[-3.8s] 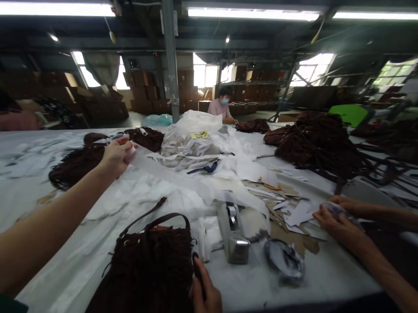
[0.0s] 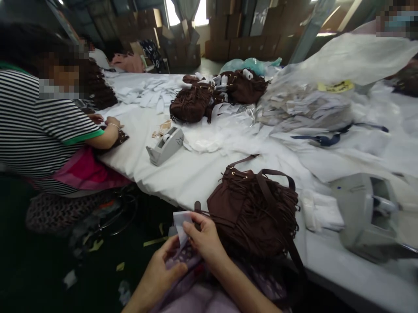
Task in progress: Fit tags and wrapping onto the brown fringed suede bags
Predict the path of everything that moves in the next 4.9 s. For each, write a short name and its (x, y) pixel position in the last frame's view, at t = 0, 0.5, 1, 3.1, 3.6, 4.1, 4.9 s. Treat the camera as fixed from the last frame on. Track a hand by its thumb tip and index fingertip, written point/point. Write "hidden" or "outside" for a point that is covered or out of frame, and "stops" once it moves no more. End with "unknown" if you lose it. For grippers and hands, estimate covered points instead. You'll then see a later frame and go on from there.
brown fringed suede bag with strap: (253, 211) (253, 211) (250, 212) (257, 205) (261, 209) (266, 207) (262, 219)
long translucent white strap sleeve: (182, 228) (175, 248) (179, 244) hidden hidden hidden (201, 197)
left hand: (186, 261)/(186, 235) (175, 244)/(177, 249) (187, 241)/(185, 242) unknown
right hand: (184, 222)/(182, 215) (182, 239)/(180, 250) (202, 251)/(196, 240) unknown

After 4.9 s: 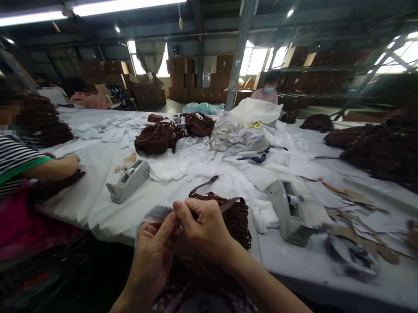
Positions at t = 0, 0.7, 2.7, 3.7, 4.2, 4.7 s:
brown fringed suede bag with strap: (219, 230) (208, 248) (187, 229) (198, 240) (201, 228) (193, 235)
long translucent white strap sleeve: (154, 217) (147, 185) (168, 209) (180, 214) (196, 220) (193, 225)
left hand: (172, 210)/(172, 211) (164, 185)/(159, 190) (201, 201)/(200, 213) (196, 217)/(191, 229) (222, 225)/(218, 235) (237, 224)/(231, 235)
right hand: (177, 205)/(188, 227) (221, 206)/(226, 224) unknown

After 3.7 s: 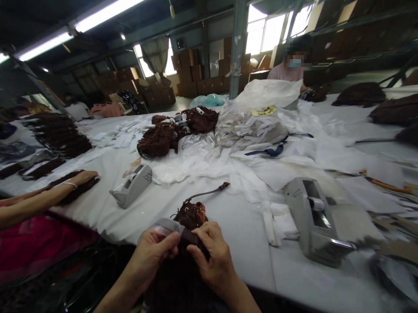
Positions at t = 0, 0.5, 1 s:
brown fringed suede bag with strap: (183, 261) (185, 246) (183, 250)
long translucent white strap sleeve: (165, 228) (180, 235) (185, 238)
left hand: (182, 231)/(177, 245) (211, 243)/(208, 254) (235, 239)/(230, 250)
right hand: (194, 243)/(192, 234) (207, 262)/(214, 227) (245, 221)/(225, 215)

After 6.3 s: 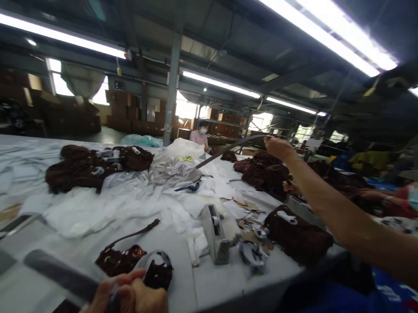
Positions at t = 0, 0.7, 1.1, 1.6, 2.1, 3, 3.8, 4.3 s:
brown fringed suede bag with strap: hidden (95, 290) (82, 312) (130, 292) (124, 310) outside outside outside
long translucent white strap sleeve: hidden (128, 273) (143, 251) (143, 257) (146, 270) (150, 268) outside outside

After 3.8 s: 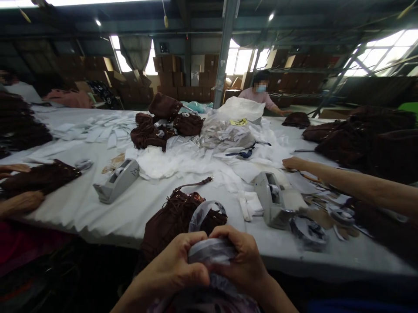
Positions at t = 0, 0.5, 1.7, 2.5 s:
brown fringed suede bag with strap: (178, 230) (176, 225) (179, 244) (187, 249)
long translucent white strap sleeve: (210, 252) (198, 237) (188, 218) (197, 217)
left hand: (213, 267)/(211, 260) (190, 217)/(188, 226) (166, 175)/(175, 187) (203, 175)/(208, 184)
right hand: (205, 260)/(212, 242) (193, 243)/(190, 232) (176, 231)/(190, 205) (202, 204)/(207, 206)

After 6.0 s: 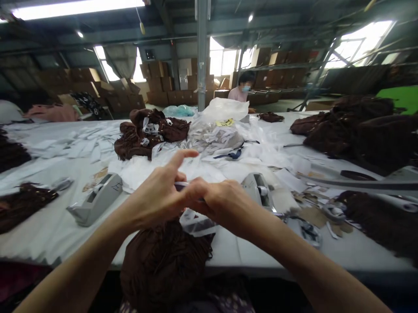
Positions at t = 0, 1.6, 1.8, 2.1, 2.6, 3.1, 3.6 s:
brown fringed suede bag with strap: (167, 261) (161, 253) (178, 247) (174, 257) (171, 275) (163, 280) (160, 273)
long translucent white strap sleeve: (193, 209) (169, 177) (182, 188) (189, 198) (189, 202) (174, 186) (167, 184)
left hand: (209, 178)/(200, 161) (119, 114)/(150, 142) unknown
right hand: (187, 197)/(192, 192) (168, 192)/(175, 190) (182, 197)/(186, 200) (190, 203)/(194, 208) (185, 205)/(189, 207) (175, 192)/(181, 194) (165, 191)/(177, 192)

